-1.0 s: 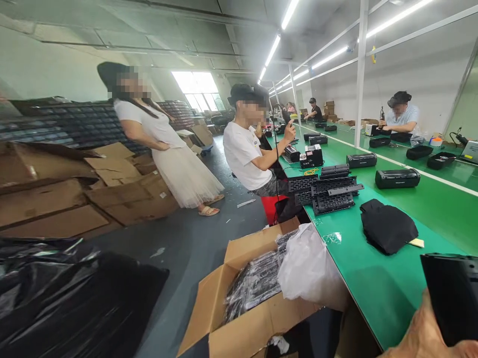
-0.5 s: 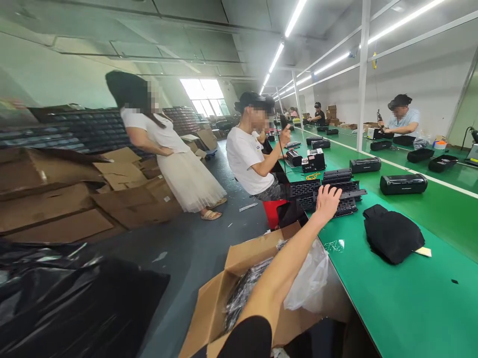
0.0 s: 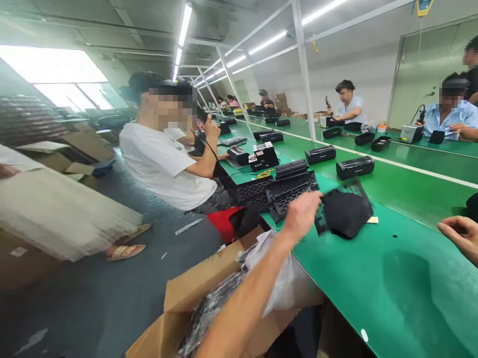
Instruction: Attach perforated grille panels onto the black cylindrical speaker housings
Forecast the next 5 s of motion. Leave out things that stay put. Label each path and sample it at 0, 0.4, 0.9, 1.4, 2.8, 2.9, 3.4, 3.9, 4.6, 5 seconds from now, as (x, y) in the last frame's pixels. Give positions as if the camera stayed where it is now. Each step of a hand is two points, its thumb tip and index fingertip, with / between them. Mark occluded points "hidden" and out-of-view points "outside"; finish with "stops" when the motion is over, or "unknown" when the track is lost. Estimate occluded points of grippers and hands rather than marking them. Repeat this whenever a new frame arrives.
black perforated grille panel: (344, 207) (418, 333) (412, 326) (412, 326) (431, 325) (433, 329) (437, 334) (438, 342) (435, 344) (432, 342)
black fabric liner: hidden (348, 213) (370, 205) (411, 304) (433, 332) (434, 336) (440, 342) (440, 349) (437, 351) (434, 349)
left hand: (318, 199)/(323, 198) (380, 285)/(382, 282) (345, 229)/(347, 219) (413, 280)/(406, 275) (407, 305)/(390, 286) (408, 301)/(391, 287) (408, 308)/(398, 292) (400, 303)/(396, 297) (394, 299)/(394, 295) (391, 299)/(391, 293)

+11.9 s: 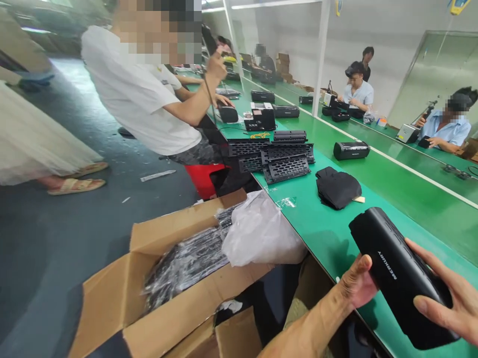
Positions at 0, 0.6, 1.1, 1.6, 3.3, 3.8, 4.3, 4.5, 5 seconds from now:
black cylindrical speaker housing: (400, 273) (417, 262) (422, 269) (427, 262) (410, 284) hidden hidden hidden hidden
black perforated grille panel: (377, 276) hidden hidden hidden (403, 285) hidden hidden hidden hidden
black perforated grille panel: (288, 168) (288, 168) (288, 168) (288, 168) (288, 168) (283, 170) (323, 208) (359, 270) (361, 275)
black fabric liner: hidden hidden hidden hidden hidden hidden hidden (335, 187) (363, 198)
left hand: (371, 260)/(393, 243) (375, 246)/(383, 219) (378, 265)/(379, 216) (392, 279)/(379, 216) (382, 266)/(374, 224) (278, 168)/(280, 164) (301, 193)/(303, 197) (344, 247)/(343, 249) (343, 200)/(340, 186)
right hand: (417, 291)/(404, 242) (425, 291)/(457, 264) (448, 300)/(455, 262) (428, 286)/(454, 246) unknown

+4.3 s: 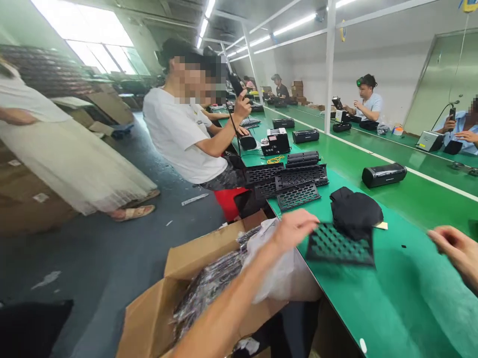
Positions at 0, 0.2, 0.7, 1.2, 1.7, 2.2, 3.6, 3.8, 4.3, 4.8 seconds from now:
black perforated grille panel: (341, 245) (392, 331) (396, 337) (396, 337) (401, 341) (395, 323) (429, 357) (431, 357) stops
black fabric liner: hidden (354, 212) (389, 230) (419, 318) (407, 335) (397, 331) outside outside stops
left hand: (317, 222)/(319, 226) (370, 291)/(369, 291) (365, 231)/(360, 212) (409, 286)/(402, 284) (399, 300)/(398, 296) (365, 290)/(364, 283) (402, 315)/(390, 303) (401, 317)/(391, 305) (399, 321)/(391, 303) (397, 320)/(394, 304)
right hand: (410, 229)/(413, 240) (356, 213)/(365, 222) (404, 226)/(400, 237) (443, 299)/(421, 296) (426, 328)/(438, 345) (427, 321)/(423, 309) (468, 346)/(457, 344) outside/(464, 349) outside/(469, 349) outside

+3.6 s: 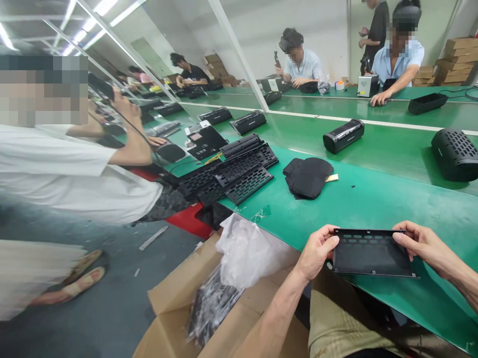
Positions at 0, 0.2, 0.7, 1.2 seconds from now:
right hand: (391, 233)/(392, 236) (398, 235)/(395, 236) (401, 235)/(397, 234) (403, 236)/(402, 238)

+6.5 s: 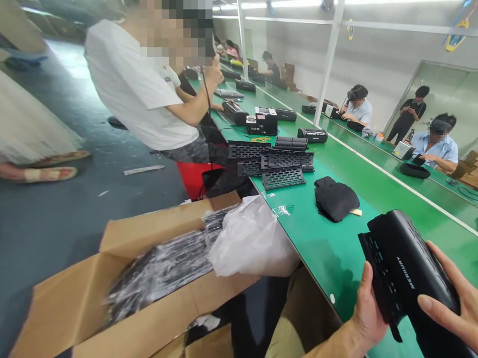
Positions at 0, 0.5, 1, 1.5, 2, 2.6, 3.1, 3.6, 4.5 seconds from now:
black cylindrical speaker housing: hidden (400, 278) (406, 274) (428, 277) (432, 286) (429, 288) (420, 293) (404, 295) (397, 281)
black perforated grille panel: (379, 286) (379, 285) hidden hidden hidden hidden hidden (404, 292) (396, 281)
left hand: (367, 260)/(403, 257) (367, 256)/(406, 257) (373, 251)/(401, 249) (397, 259)/(377, 203) (389, 275)/(386, 220) (411, 307)/(393, 236) (392, 290)/(381, 237) (383, 249)/(376, 252) (369, 253)/(361, 225)

